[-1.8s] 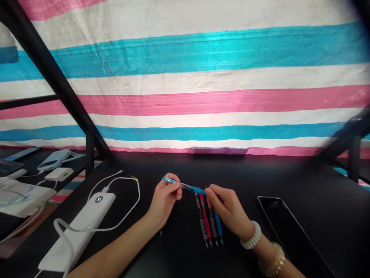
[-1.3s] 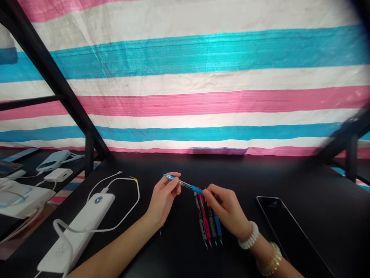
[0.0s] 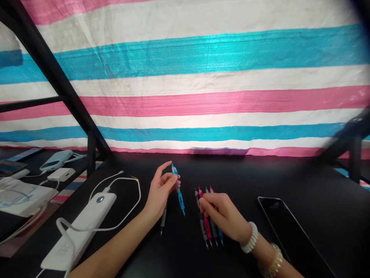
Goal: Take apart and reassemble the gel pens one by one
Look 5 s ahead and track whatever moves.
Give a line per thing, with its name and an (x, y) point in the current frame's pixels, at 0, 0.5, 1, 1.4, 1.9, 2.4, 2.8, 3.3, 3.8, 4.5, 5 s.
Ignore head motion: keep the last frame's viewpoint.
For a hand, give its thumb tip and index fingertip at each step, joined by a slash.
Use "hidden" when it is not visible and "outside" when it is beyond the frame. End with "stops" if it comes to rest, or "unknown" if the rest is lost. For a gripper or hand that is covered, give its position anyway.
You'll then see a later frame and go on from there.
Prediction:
light blue gel pen: (179, 191) (180, 202) (179, 201) (179, 200) (175, 196) (172, 196) (172, 205) (171, 200) (167, 201) (171, 203) (167, 205)
left hand: (179, 175)/(172, 163) (186, 182)/(181, 173) (184, 182)/(179, 172) (182, 181)/(177, 172) (179, 177)/(174, 169) (175, 177)/(172, 171) (177, 184)/(176, 180) (177, 180)/(174, 174) (177, 174)/(173, 171) (178, 175)/(174, 172) (172, 182)/(170, 180)
right hand: (199, 199)/(204, 216) (199, 200)/(207, 216) (200, 200)/(210, 213) stops

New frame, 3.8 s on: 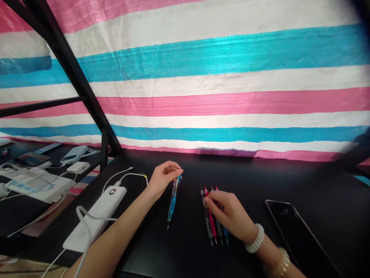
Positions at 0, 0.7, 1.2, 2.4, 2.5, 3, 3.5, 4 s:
light blue gel pen: (175, 197) (178, 199) (173, 201) (174, 211) stops
gray gel pen: (206, 217) (206, 217) (206, 217) (208, 218) (206, 219) (198, 189) (198, 189) (202, 181)
left hand: (183, 171)/(180, 169) (185, 173)/(181, 170) (179, 180)/(177, 178) (205, 214)/(209, 216) (205, 212)/(207, 216) (192, 188)/(200, 189) (194, 190)/(195, 190) (193, 182)/(193, 179)
right hand: (206, 198)/(217, 211) (206, 198)/(217, 213) (206, 199)/(217, 212) (231, 176)/(229, 189) (232, 177)/(229, 190) (210, 188)/(213, 206) (211, 191)/(209, 192) (216, 184)/(216, 182)

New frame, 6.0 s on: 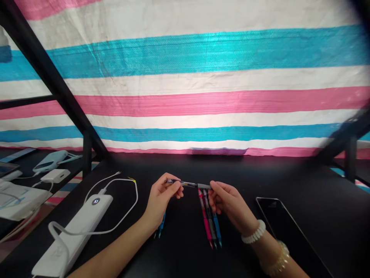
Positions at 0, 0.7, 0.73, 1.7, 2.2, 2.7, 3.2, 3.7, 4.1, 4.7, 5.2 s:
left hand: (181, 182)/(179, 183) (175, 178)/(171, 185) (174, 178)/(171, 185) (175, 178)/(171, 186) (180, 180)/(176, 189) (181, 180)/(178, 188) (178, 178)/(176, 183) stops
right hand: (211, 180)/(210, 195) (220, 190)/(223, 188) (220, 190)/(223, 188) (222, 190)/(225, 187) (205, 191)/(211, 187) (204, 190)/(207, 189) (203, 192)/(203, 181) (204, 191)/(203, 185) (206, 187)/(206, 189) (204, 190)/(204, 193) (206, 188)/(210, 203)

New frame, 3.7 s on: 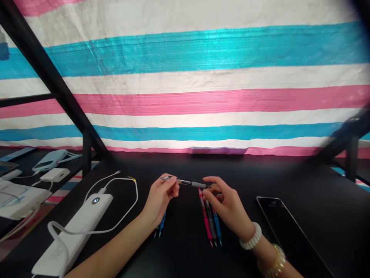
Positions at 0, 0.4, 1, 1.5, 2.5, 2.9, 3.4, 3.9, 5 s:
gray gel pen: (187, 183) (187, 185) (187, 184) (186, 184) (186, 185) (177, 196) (179, 202) (179, 201) (174, 201)
left hand: (178, 176)/(176, 182) (177, 177)/(176, 183) (178, 176)/(176, 182) (178, 177)/(176, 183) (176, 177)/(176, 174) (178, 177)/(174, 165) (181, 180)/(177, 172) stops
right hand: (204, 190)/(203, 184) (207, 186)/(206, 189) (204, 189)/(205, 193) (207, 188)/(210, 202) (205, 189)/(208, 208) (212, 183)/(210, 198) (208, 185)/(209, 201) (207, 186)/(208, 201) (205, 190)/(210, 203)

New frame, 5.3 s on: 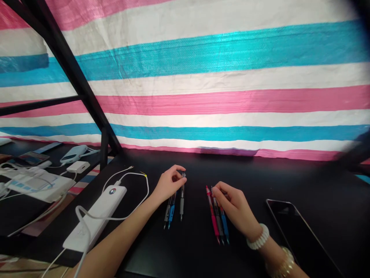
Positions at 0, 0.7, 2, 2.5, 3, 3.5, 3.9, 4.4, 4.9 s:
gray gel pen: (183, 197) (176, 204) hidden (179, 207) stops
pink gel pen: (213, 215) (213, 215) (201, 193) (199, 190) (202, 180) stops
left hand: (186, 179)/(186, 172) (179, 187)/(185, 180) (196, 195)/(207, 194) (199, 193)/(199, 193) (194, 179)/(191, 179) stops
right hand: (213, 188)/(218, 202) (212, 188)/(218, 201) (212, 186)/(215, 204) (211, 191)/(210, 195) (219, 181)/(217, 176) (223, 177)/(222, 193) stops

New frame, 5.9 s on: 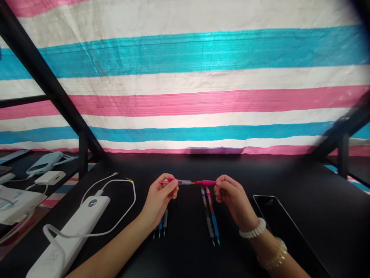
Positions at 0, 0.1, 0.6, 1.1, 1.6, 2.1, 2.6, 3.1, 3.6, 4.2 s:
pink gel pen: (193, 182) (193, 182) (193, 181) (192, 181) (193, 182) (186, 185) stops
right hand: (216, 183)/(218, 186) (217, 183)/(221, 187) (221, 182)/(226, 187) (221, 182)/(226, 187) (221, 182)/(226, 188) (204, 189)/(206, 192) (203, 188)/(203, 186) (203, 188)/(204, 185) (202, 188)/(204, 196) (204, 187)/(210, 204)

